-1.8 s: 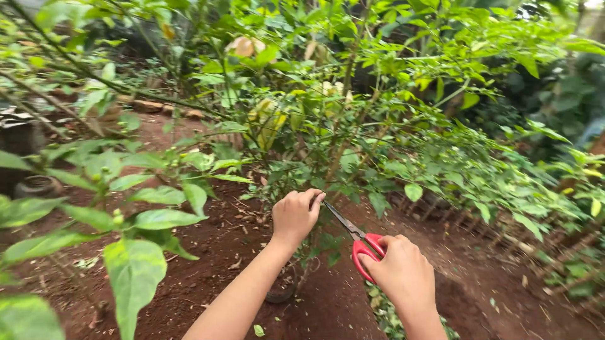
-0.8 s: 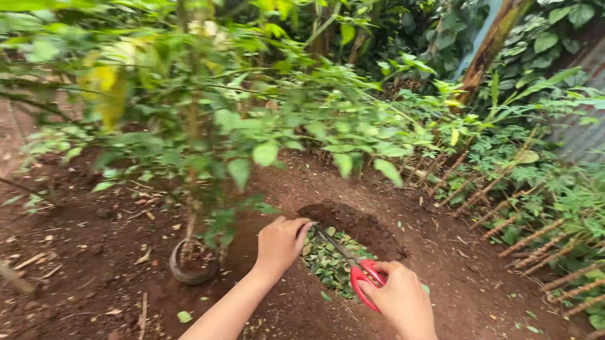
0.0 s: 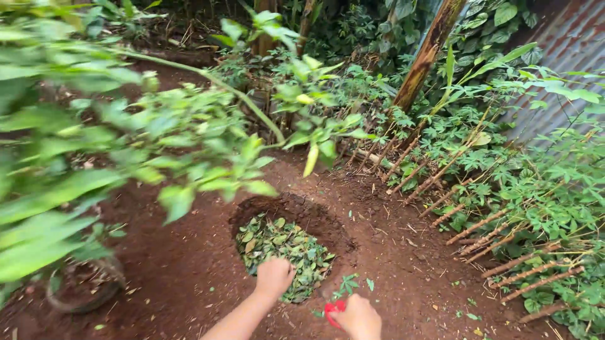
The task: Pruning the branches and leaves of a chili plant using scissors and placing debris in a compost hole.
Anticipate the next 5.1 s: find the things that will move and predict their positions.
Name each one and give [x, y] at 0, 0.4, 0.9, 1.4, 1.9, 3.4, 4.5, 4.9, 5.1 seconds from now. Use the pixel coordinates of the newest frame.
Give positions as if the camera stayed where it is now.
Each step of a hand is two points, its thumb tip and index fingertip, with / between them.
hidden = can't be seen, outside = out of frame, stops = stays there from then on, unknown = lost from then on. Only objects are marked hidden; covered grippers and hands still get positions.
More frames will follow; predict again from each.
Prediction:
red-handled scissors: [332, 307] [334, 300] [347, 294] [348, 288] [341, 266] [353, 249] [379, 255] [366, 250] [356, 246]
left hand: [295, 270]/[287, 272] [296, 268]/[291, 269] [306, 261]/[301, 263] [315, 259]/[307, 261] [305, 242]/[300, 243] [308, 234]/[308, 236] [350, 246]/[341, 258] [334, 257]/[327, 268] [314, 258]/[306, 271]
right hand: [331, 312]/[348, 310] [330, 307]/[345, 304] [346, 305]/[360, 302] [347, 298]/[360, 300] [340, 271]/[350, 271] [351, 255]/[359, 255] [379, 262]/[384, 268] [366, 255]/[369, 255] [354, 255]/[359, 245]

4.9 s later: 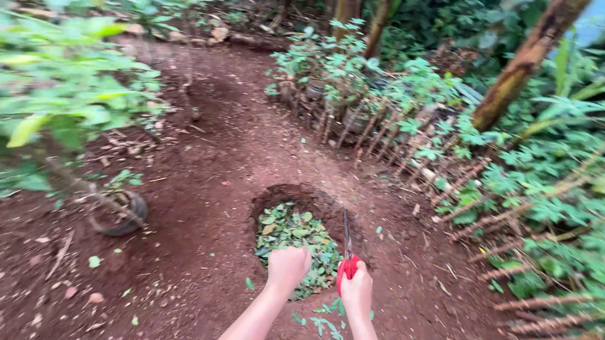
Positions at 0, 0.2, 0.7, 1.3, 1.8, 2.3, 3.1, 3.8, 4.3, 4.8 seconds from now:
red-handled scissors: [348, 259] [337, 249] [300, 228] [243, 230] [206, 240] [182, 247] [135, 216] [118, 159] [78, 94] [58, 93]
left hand: [309, 250]/[299, 259] [288, 244]/[278, 253] [245, 232]/[237, 243] [182, 245]/[176, 259] [135, 263]/[129, 279] [106, 277]/[102, 293] [29, 225]/[22, 244] outside outside outside
right hand: [344, 263]/[350, 265] [331, 258]/[342, 251] [295, 234]/[307, 229] [242, 241]/[255, 230] [205, 253]/[215, 239] [184, 262]/[193, 248] [116, 240]/[160, 213] [100, 183]/[143, 157] [81, 116]/[105, 90] [82, 111]/[103, 96]

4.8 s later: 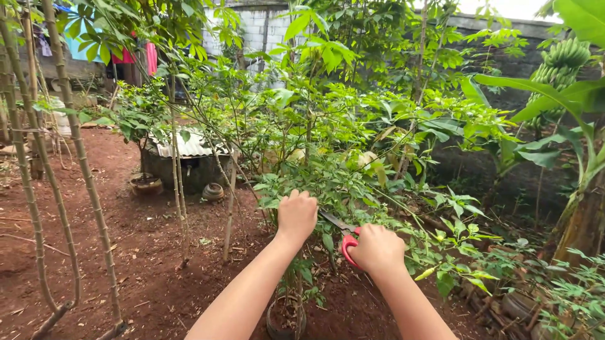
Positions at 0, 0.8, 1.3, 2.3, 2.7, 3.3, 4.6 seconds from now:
red-handled scissors: [347, 231] [345, 236] [343, 237] [343, 242] [347, 243] [359, 276] outside
left hand: [313, 207]/[310, 209] [317, 210]/[312, 207] [314, 210]/[311, 208] [315, 212]/[309, 211] [314, 216]/[311, 216] [315, 251]/[312, 252] outside
right hand: [354, 247]/[368, 242] [357, 250]/[366, 245] [351, 246]/[358, 242] [350, 256]/[359, 251] [356, 257]/[363, 251] [351, 287]/[372, 282] outside

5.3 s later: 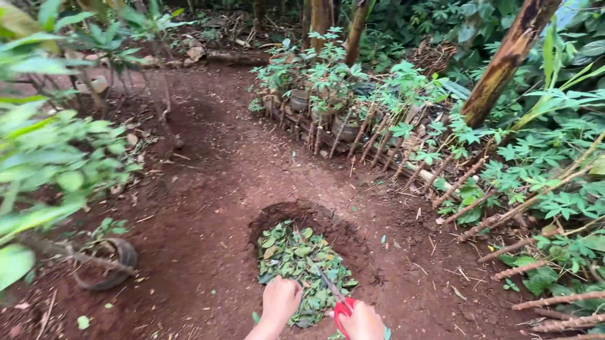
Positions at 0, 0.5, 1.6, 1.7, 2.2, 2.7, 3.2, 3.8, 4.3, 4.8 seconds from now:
red-handled scissors: [340, 300] [349, 302] [331, 272] [324, 269] [275, 244] [241, 252] [210, 259] [166, 288] [131, 301] [67, 336]
left hand: [299, 290]/[297, 292] [306, 274]/[299, 274] [288, 255]/[286, 255] [279, 254]/[277, 253] [230, 255]/[229, 251] [174, 273]/[175, 268] [120, 308]/[121, 301] outside outside outside
right hand: [331, 312]/[345, 306] [351, 308]/[362, 306] [331, 283]/[345, 280] [323, 281]/[337, 278] [274, 255]/[285, 243] [237, 269]/[252, 248] [208, 279]/[226, 251] [160, 314]/[184, 278] [124, 332]/[154, 287] outside/[100, 316]

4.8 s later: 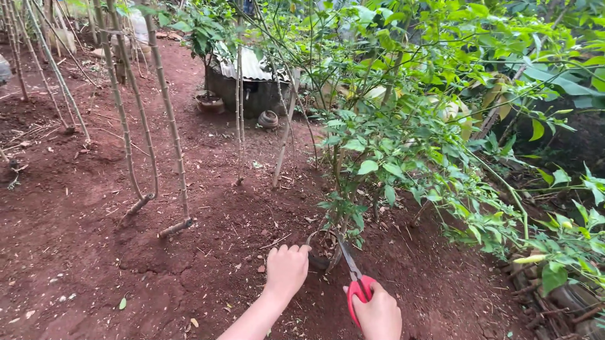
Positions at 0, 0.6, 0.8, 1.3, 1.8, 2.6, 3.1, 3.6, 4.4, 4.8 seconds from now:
red-handled scissors: [356, 279] [377, 242] [394, 231] [430, 178] [407, 148] [376, 157] [373, 160] [368, 160] [372, 162] [353, 159]
left hand: [304, 255]/[305, 249] [303, 218]/[305, 213] [312, 209]/[315, 204] [339, 157]/[341, 152] [345, 125]/[345, 121] [350, 137]/[352, 135] [350, 138]/[350, 134] [348, 139]/[348, 136] [346, 139]/[342, 135] [328, 143]/[322, 141]
right hand: [347, 288]/[371, 287] [372, 251]/[387, 246] [393, 246]/[415, 245] [429, 191]/[462, 199] [413, 157]/[435, 162] [381, 167]/[390, 167] [379, 172]/[387, 173] [379, 170]/[382, 171] [377, 176]/[386, 176] [353, 171]/[370, 174]

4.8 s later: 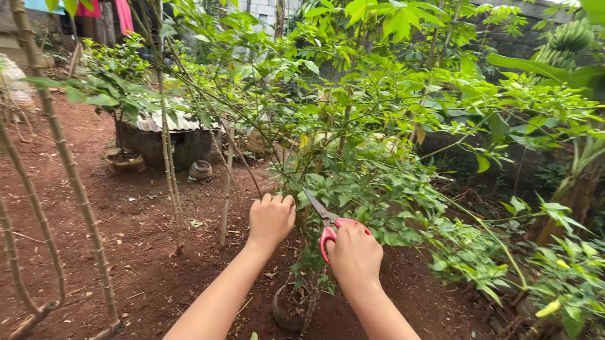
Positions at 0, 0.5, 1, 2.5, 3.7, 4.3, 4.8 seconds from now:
red-handled scissors: [328, 222] [304, 240] [340, 294] outside outside outside outside
left hand: [293, 206]/[287, 205] [277, 232]/[271, 230] [301, 267]/[297, 264] outside outside outside outside
right hand: [332, 237]/[350, 235] [306, 255]/[320, 243] [332, 307]/[355, 301] outside outside outside outside

